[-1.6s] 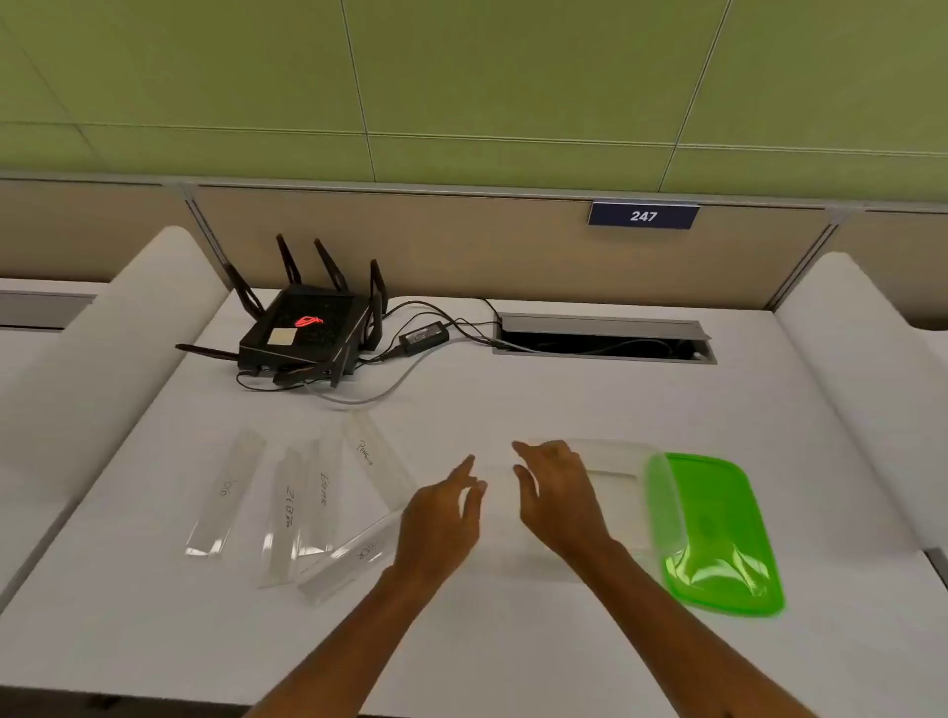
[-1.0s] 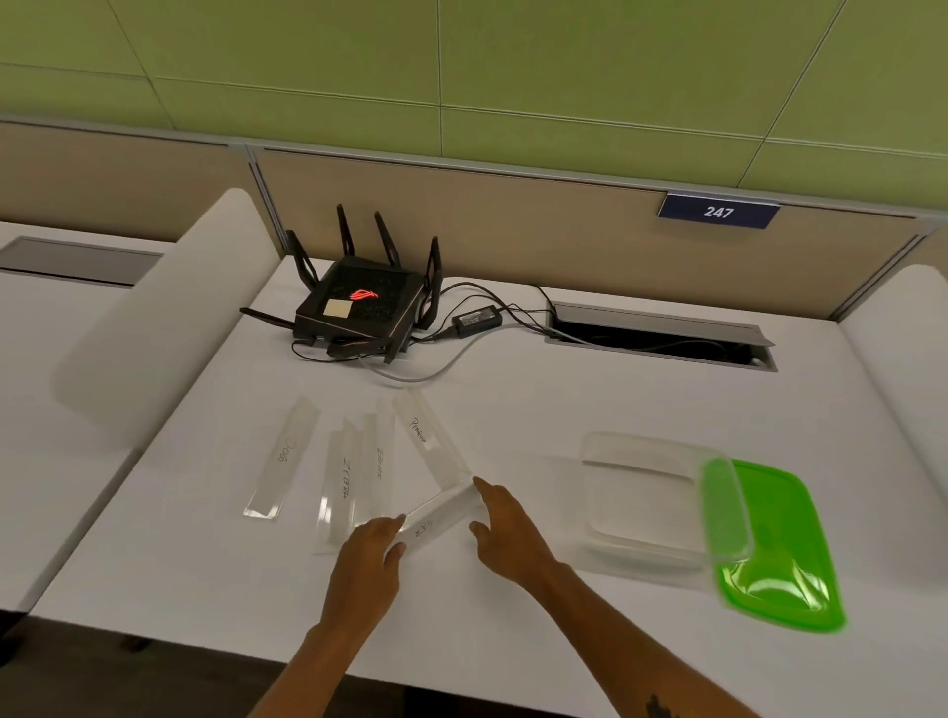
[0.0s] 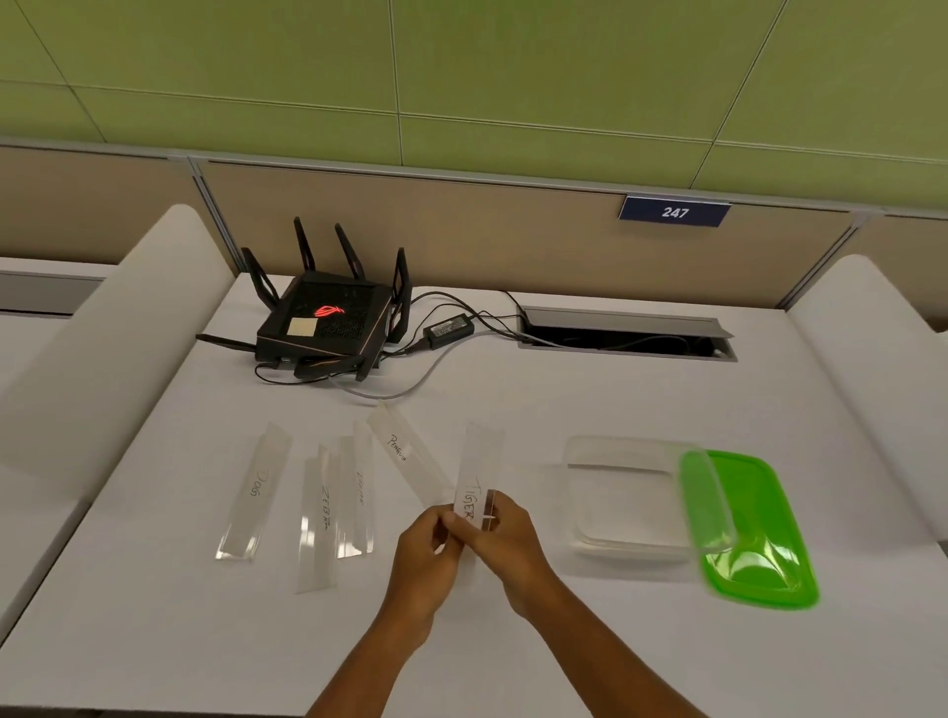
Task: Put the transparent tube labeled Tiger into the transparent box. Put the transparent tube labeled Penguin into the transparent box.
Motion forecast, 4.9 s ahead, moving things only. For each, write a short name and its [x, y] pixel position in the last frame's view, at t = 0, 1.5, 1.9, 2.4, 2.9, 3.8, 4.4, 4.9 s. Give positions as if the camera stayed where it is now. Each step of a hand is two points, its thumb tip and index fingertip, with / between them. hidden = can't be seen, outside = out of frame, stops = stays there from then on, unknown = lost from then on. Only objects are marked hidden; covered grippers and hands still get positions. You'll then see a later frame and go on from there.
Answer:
transparent tube labeled Tiger: [471, 499] [644, 473] [637, 486] [632, 487] stops
left hand: [462, 521]/[463, 506] [615, 476]/[608, 442] [620, 493]/[602, 459] [621, 496]/[603, 466] [620, 497]/[603, 466] [453, 440]/[453, 421] [387, 413]/[375, 388] [402, 413]/[397, 393]
right hand: [447, 511]/[466, 490] [657, 498]/[644, 459] [649, 498]/[634, 471] [650, 500]/[634, 480] [643, 499]/[630, 474] [532, 445]/[534, 431] [414, 491]/[432, 450] [403, 485]/[427, 444]

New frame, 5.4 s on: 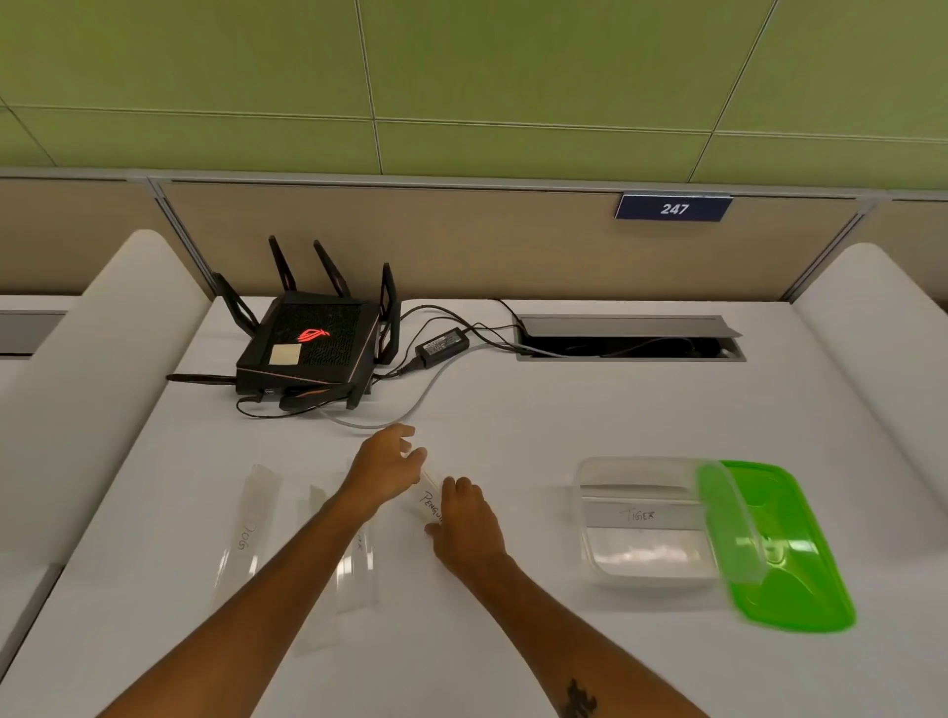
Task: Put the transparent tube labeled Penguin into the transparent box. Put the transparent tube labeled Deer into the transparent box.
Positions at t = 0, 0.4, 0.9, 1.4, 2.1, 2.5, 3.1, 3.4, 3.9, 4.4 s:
transparent tube labeled Penguin: [425, 496] [469, 451] [622, 449] [664, 522] [650, 554] [648, 559] [647, 563] [646, 562] [653, 564] [653, 564]
left hand: [422, 447]/[412, 427] [458, 402]/[447, 378] [595, 423]/[587, 396] [645, 500]/[631, 473] [644, 527]/[632, 536] [640, 527]/[619, 527] [636, 529]/[619, 529] [636, 531]/[614, 523] [604, 504]/[596, 499] [374, 490]/[362, 474]
right hand: [428, 526]/[444, 492] [467, 484]/[480, 434] [627, 482]/[621, 426] [680, 540]/[660, 489] [668, 558]/[660, 535] [666, 554]/[660, 537] [671, 560]/[655, 534] [672, 559]/[653, 530] [627, 474]/[620, 469] [429, 552]/[429, 529]

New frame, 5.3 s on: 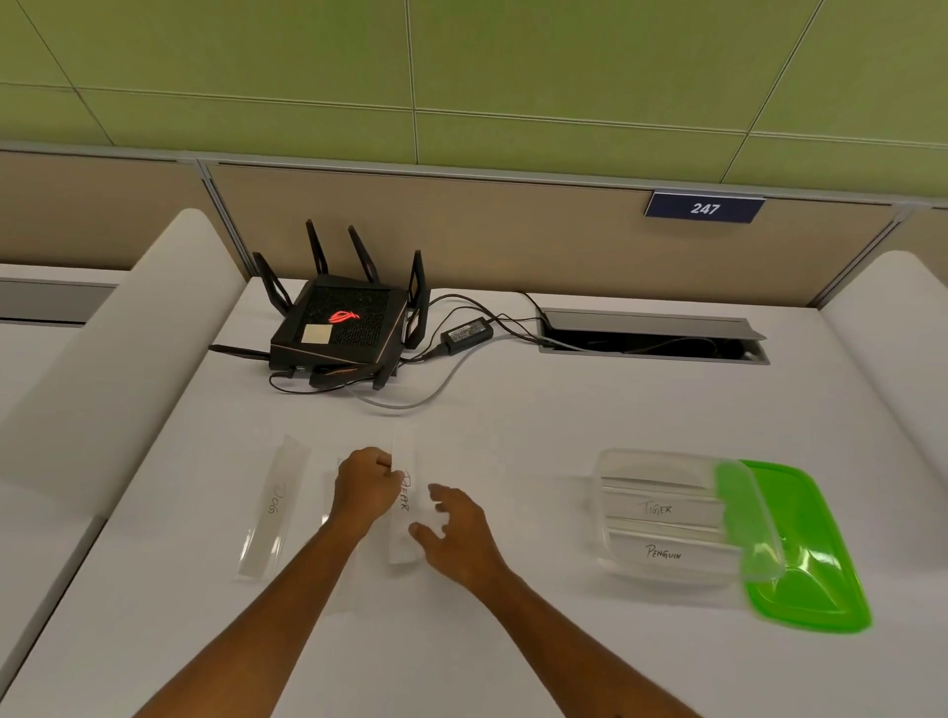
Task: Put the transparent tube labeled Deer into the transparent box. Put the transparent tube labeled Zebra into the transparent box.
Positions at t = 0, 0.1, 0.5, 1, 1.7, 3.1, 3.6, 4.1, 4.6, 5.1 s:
transparent tube labeled Deer: [404, 494] [419, 487] [501, 440] [608, 424] [699, 483] [681, 508] stops
transparent tube labeled Zebra: [339, 555] [339, 555] [339, 555] [339, 555] [339, 555] [339, 555] [339, 555] [339, 555] [345, 531] [347, 526]
left hand: [402, 475]/[396, 469] [414, 468]/[406, 462] [491, 435]/[481, 422] [602, 423]/[587, 405] [652, 457]/[645, 443] [664, 502]/[629, 477] [591, 470]/[575, 451] [395, 496]/[382, 482] [351, 519]/[330, 510] [341, 522]/[339, 518]
right hand: [409, 525]/[433, 485] [417, 512]/[445, 470] [489, 461]/[513, 417] [598, 451]/[606, 403] [704, 511]/[688, 462] [690, 517]/[666, 479] [655, 470]/[654, 451] [492, 549]/[493, 515] [370, 625]/[375, 561] [347, 619]/[360, 566]

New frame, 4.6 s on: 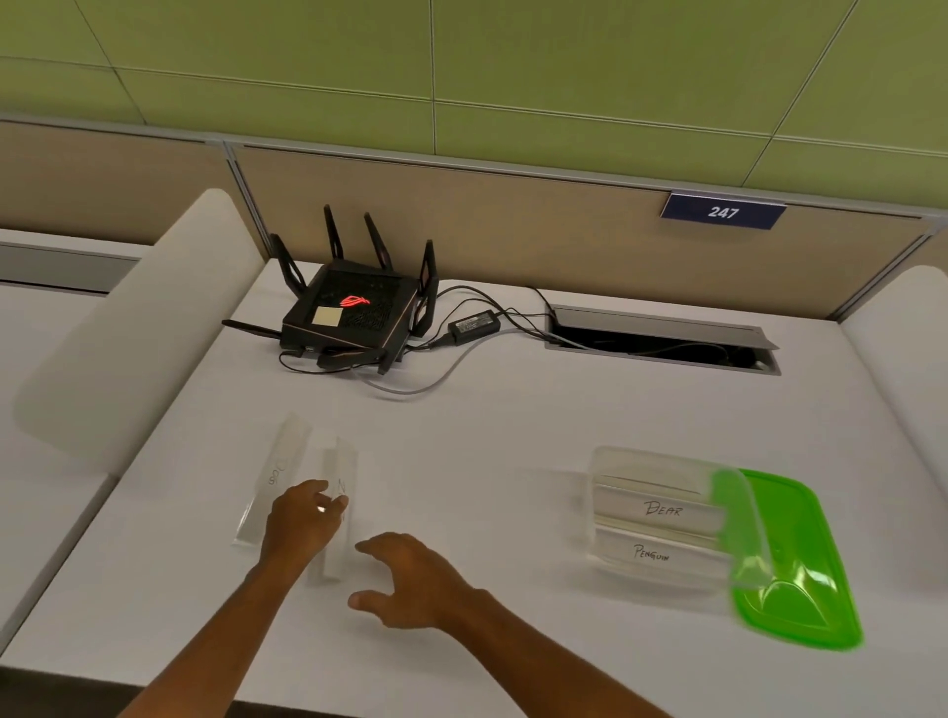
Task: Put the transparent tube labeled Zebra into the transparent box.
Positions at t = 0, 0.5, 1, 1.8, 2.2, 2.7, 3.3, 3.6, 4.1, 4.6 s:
transparent tube labeled Zebra: [339, 506] [341, 502] [415, 460] [584, 452] [661, 477] [667, 515] [664, 536] [662, 548] stops
left hand: [345, 495]/[326, 486] [335, 497]/[334, 494] [408, 479]/[403, 465] [583, 470]/[574, 451] [627, 438]/[617, 416] [646, 502]/[623, 471] [651, 512]/[626, 518] [651, 530]/[635, 522] [652, 539]/[634, 519] [641, 503]/[618, 488]
right hand: [354, 596]/[365, 537] [333, 588]/[350, 540] [400, 499]/[429, 450] [578, 478]/[584, 437] [666, 514]/[660, 463] [691, 543]/[679, 505] [693, 555]/[675, 515] [696, 564]/[682, 533] [685, 554]/[688, 538] [652, 536]/[650, 504]

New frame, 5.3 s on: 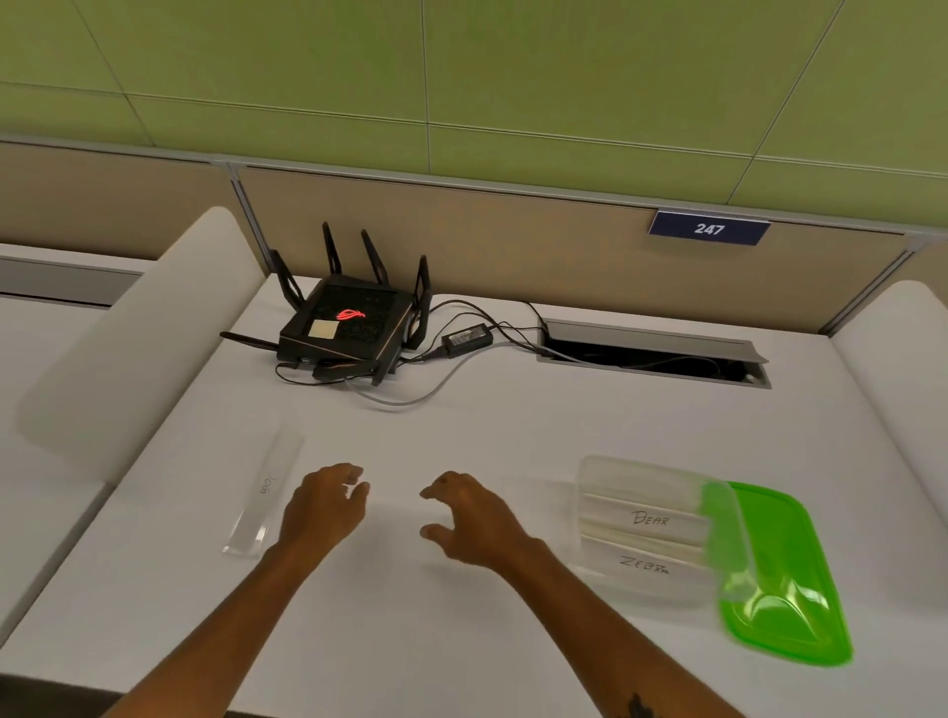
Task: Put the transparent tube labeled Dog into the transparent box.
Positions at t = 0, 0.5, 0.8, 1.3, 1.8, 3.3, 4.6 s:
transparent tube labeled Dog: [265, 490] [261, 483] [268, 487] [321, 464] [441, 450] [651, 509] [677, 521]
left hand: [366, 484]/[363, 471] [266, 494]/[249, 470] [254, 494]/[259, 482] [314, 470]/[310, 457] [437, 472]/[432, 454] [631, 501]/[603, 475] [657, 575]/[652, 521]
right hand: [425, 528]/[426, 490] [317, 560]/[324, 524] [315, 551]/[324, 521] [333, 511]/[362, 465] [426, 482]/[450, 440] [676, 528]/[660, 486] [771, 584]/[778, 566]

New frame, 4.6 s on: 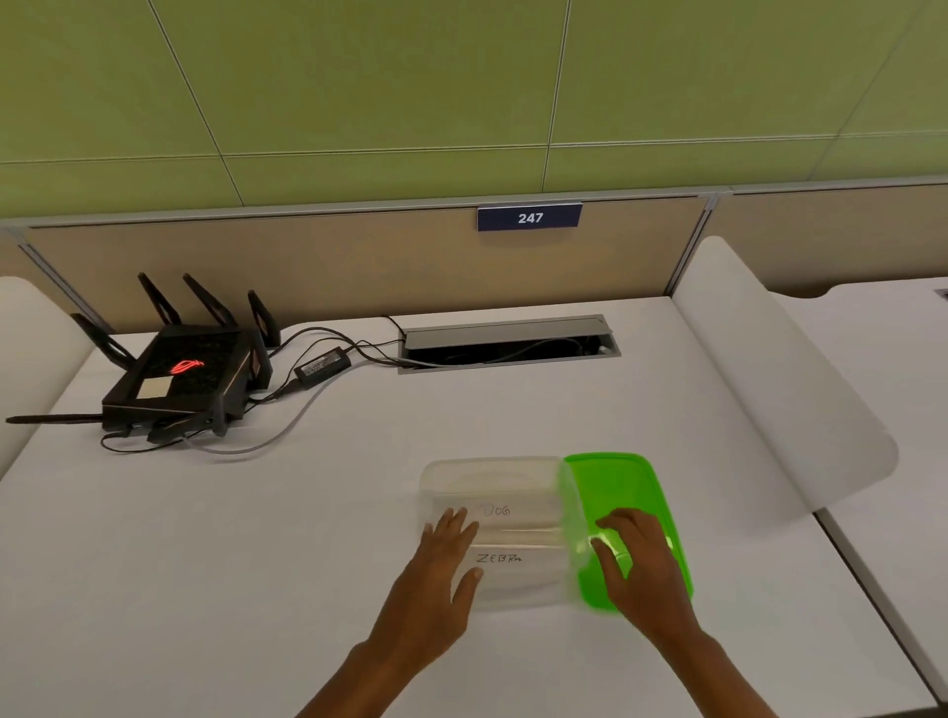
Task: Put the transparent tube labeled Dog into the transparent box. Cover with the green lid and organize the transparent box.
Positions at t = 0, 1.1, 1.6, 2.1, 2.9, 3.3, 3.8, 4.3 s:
green plastic lid: [624, 527] [673, 454] [543, 458] [506, 510] stops
left hand: [479, 570]/[475, 517] [474, 520]/[427, 455] [453, 488]/[444, 446] [437, 535]/[430, 516] [435, 509]/[433, 492] [427, 465]/[438, 465] [425, 462]/[431, 483] [427, 464]/[432, 486]
right hand: [598, 547]/[601, 529] [750, 485]/[744, 471] [654, 428]/[642, 425] [566, 482]/[572, 480] [562, 477]/[570, 466] [570, 458]/[561, 461] stops

